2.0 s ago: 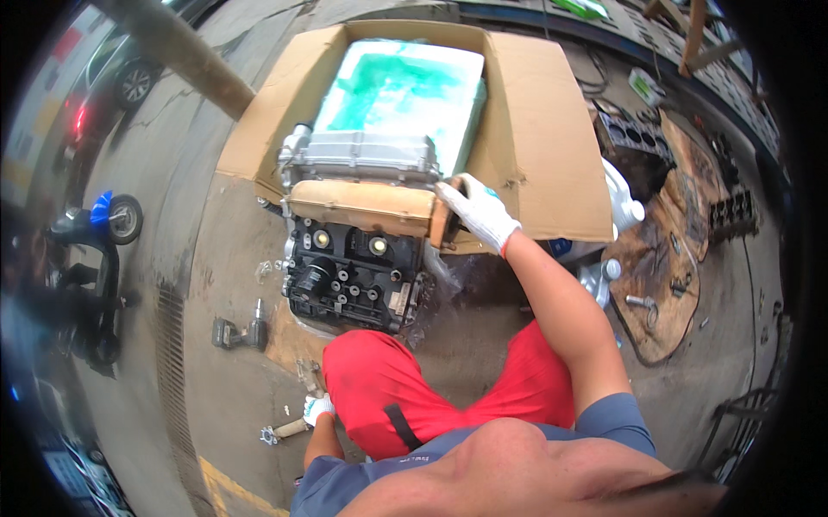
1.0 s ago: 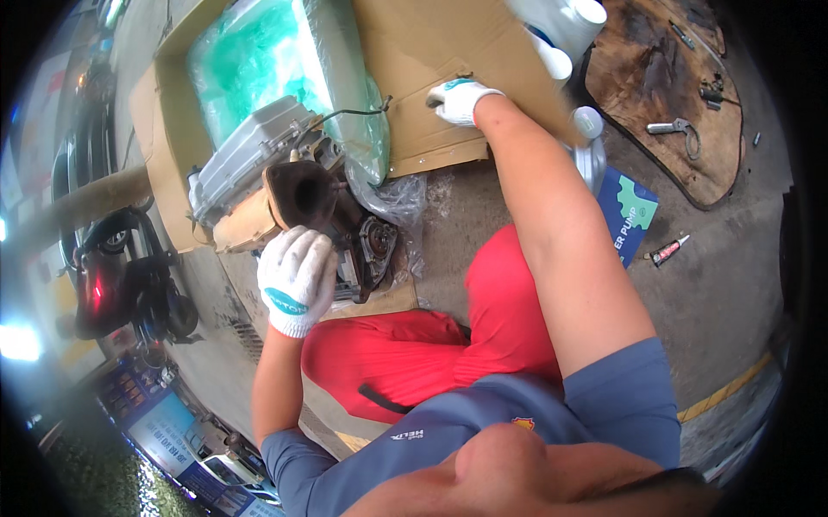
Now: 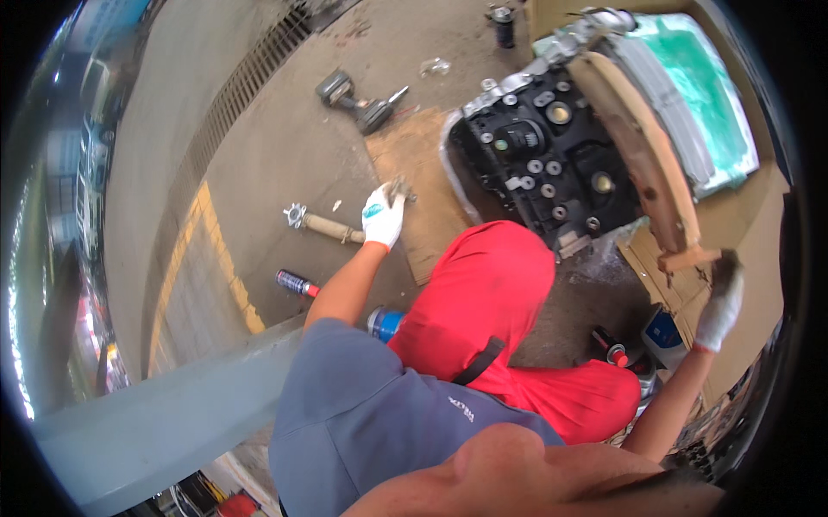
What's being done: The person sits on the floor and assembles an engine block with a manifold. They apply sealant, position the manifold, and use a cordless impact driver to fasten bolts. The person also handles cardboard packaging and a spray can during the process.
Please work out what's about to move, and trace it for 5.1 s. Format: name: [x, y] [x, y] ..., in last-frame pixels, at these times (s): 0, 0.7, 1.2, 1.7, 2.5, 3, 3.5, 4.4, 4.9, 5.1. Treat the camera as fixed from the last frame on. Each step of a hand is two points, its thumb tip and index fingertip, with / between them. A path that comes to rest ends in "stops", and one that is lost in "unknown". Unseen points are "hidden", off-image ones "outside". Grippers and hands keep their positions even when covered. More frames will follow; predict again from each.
dark blue aerosol spray can: [503, 27] [503, 27] [499, 37] [494, 47] [669, 266] [677, 349] [644, 321] [638, 308] [642, 298] [641, 294]
large open cardboard box: [705, 174] [705, 174] [705, 174] [705, 174] [705, 174] [673, 136] [654, 152] [629, 130] [618, 121] [614, 121]
left hand: [400, 197]/[387, 185] [473, 77]/[458, 59] [526, 33]/[511, 13] [492, 45]/[476, 30] [679, 305]/[705, 240] [647, 300]/[652, 265] [649, 272]/[658, 281] [611, 310]/[619, 295] [599, 311]/[610, 290] [599, 310]/[608, 289]
right hand: [735, 275]/[729, 254] [703, 211]/[708, 194] [651, 211]/[688, 193] [645, 209]/[681, 183] [630, 289]/[704, 257] [697, 337]/[721, 317] [665, 305]/[685, 277] [658, 292]/[675, 271] [648, 286]/[673, 267] [643, 286]/[667, 267]

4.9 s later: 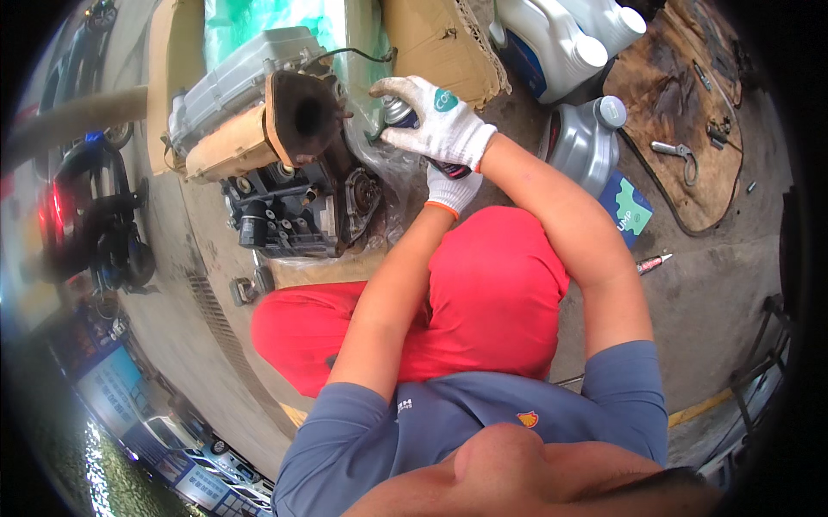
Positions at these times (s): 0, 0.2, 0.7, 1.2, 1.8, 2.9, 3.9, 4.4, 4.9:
dark blue aerosol spray can: [422, 133] [416, 135] [436, 150] [441, 166] [428, 129] [419, 147] [411, 147] [408, 150] [412, 157]
large open cardboard box: [330, 58] [330, 63] [343, 70] [352, 87] [360, 93] [357, 93] [316, 70] [309, 60] [305, 58]
left hand: [485, 158]/[471, 133] [483, 158]/[469, 134] [493, 152]/[475, 119] [425, 146]/[441, 121] [497, 155]/[487, 126] [495, 156]/[482, 129] [483, 164]/[471, 143] [479, 170]/[470, 152] [480, 170]/[471, 146]
right hand: [390, 135]/[375, 90] [390, 141]/[371, 101] [397, 133]/[391, 84] [402, 145]/[403, 106] [418, 138]/[395, 99] [411, 156]/[379, 127] [414, 158]/[384, 127] [408, 164]/[374, 137] [411, 167]/[375, 142]

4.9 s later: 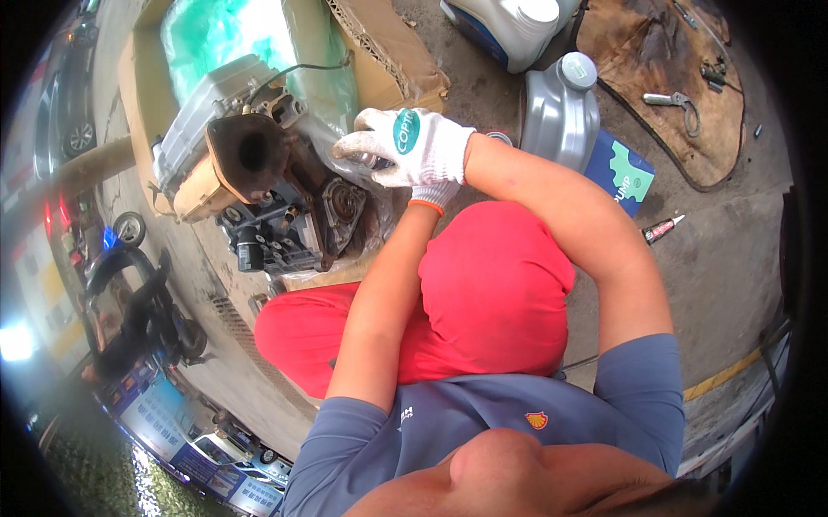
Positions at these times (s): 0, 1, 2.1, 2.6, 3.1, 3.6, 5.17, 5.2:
dark blue aerosol spray can: [375, 160] [371, 143] [441, 160] [424, 160] [588, 127] [695, 157] [654, 153] [654, 153]
large open cardboard box: [278, 71] [274, 47] [270, 51] [269, 49] [258, 51] [297, 21] [303, 10] [301, 8]
left hand: [467, 154]/[454, 131] [447, 146]/[436, 123] [443, 144]/[428, 117] [441, 147]/[426, 121] [439, 120]/[396, 89] [458, 93]/[413, 47] [439, 90]/[420, 48] [437, 89]/[418, 47]
right hand: [377, 171]/[336, 153] [373, 162]/[334, 134] [458, 179]/[402, 132] [438, 170]/[383, 134] [602, 173]/[658, 36] [686, 143]/[719, 145] [280, 308]/[277, 290] [283, 312]/[280, 298]

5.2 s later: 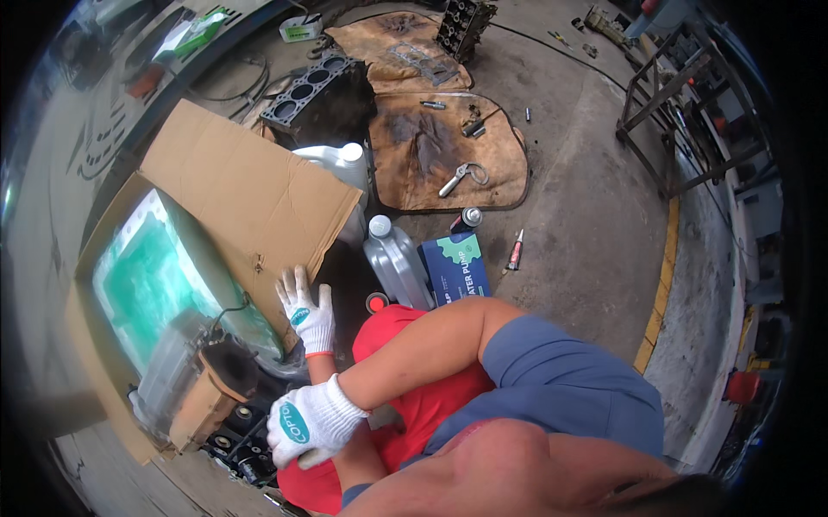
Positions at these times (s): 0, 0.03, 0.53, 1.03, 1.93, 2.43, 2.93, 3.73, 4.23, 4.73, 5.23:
large open cardboard box: [201, 265] [199, 263] [205, 265] [210, 278] [221, 281] [214, 287] [177, 274] stops
left hand: [322, 289]/[299, 268] [321, 289]/[297, 267] [328, 289]/[303, 268] [329, 290]/[302, 270] [332, 298]/[302, 271] [318, 319]/[297, 288] [227, 346]/[197, 332] [249, 367]/[217, 343] [329, 407]/[295, 386] [403, 389]/[393, 387] [383, 462]/[356, 462]
right hand: [304, 451]/[296, 441] [308, 456]/[300, 448] [296, 438]/[287, 434] [339, 470]/[328, 466] [363, 469]/[349, 469] [356, 462]/[352, 459] [347, 436]/[333, 429] [425, 392]/[427, 387] [625, 334]/[626, 333] [662, 451]/[658, 452] [644, 398]/[637, 404]

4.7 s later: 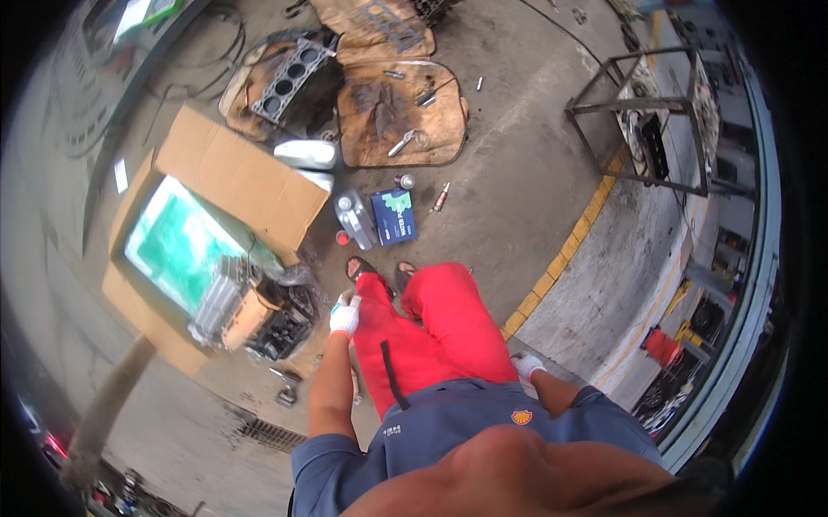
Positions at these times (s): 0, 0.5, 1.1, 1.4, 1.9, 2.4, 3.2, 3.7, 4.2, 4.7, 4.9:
white work glove with orange cuff: hidden hidden hidden hidden [547, 255] [533, 228] [570, 97] [550, 133] [556, 146] [567, 151] [566, 155]
left hand: [356, 296]/[351, 293] [348, 335]/[334, 336] [495, 226]/[479, 221] [439, 289]/[430, 288] [553, 228]/[536, 220] [548, 219]/[550, 226] [547, 274]/[530, 270] [561, 306]/[554, 304] [567, 311]/[560, 301] [558, 330]/[550, 328] [556, 321]/[548, 318]
right hand: [509, 361]/[510, 361] [511, 321]/[509, 323] [570, 279]/[566, 283] [579, 257]/[577, 262] [547, 226]/[542, 234] [515, 189]/[518, 194] [572, 73]/[573, 80] [549, 112]/[546, 115] [553, 126]/[550, 125] [566, 134]/[561, 128] [562, 140]/[560, 140]

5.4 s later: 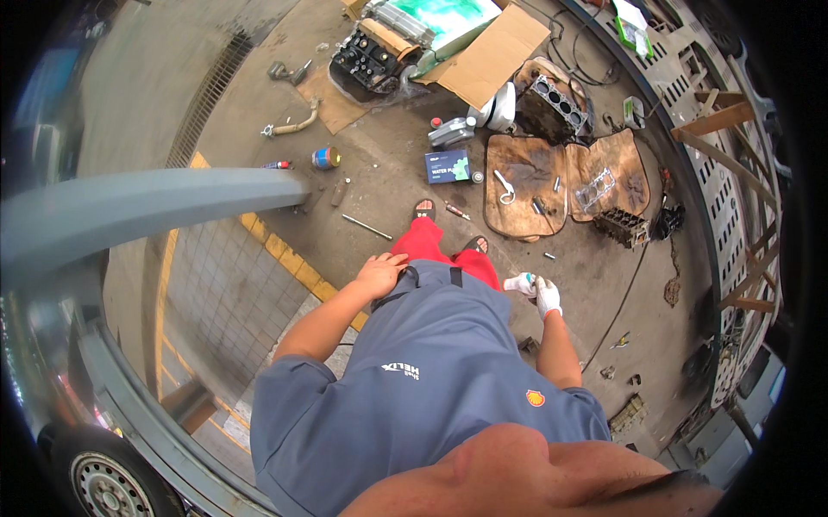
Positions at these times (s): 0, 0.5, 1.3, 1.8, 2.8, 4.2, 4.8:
white work glove with orange cuff: [520, 284] [519, 289] [461, 183] [410, 125] [275, 58] [318, 67] [309, 88]
left hand: [401, 275]/[406, 267] [388, 277]/[385, 268] [332, 239]/[333, 240] [294, 208]/[296, 210] [269, 72]/[266, 58] [311, 73]/[317, 68] [329, 83]/[336, 80]
right hand: [537, 277]/[532, 279] [533, 276]/[529, 281] [465, 163]/[475, 170] [409, 113]/[419, 114] [287, 37]/[283, 52] [303, 93]/[310, 96] [293, 95]/[300, 94]

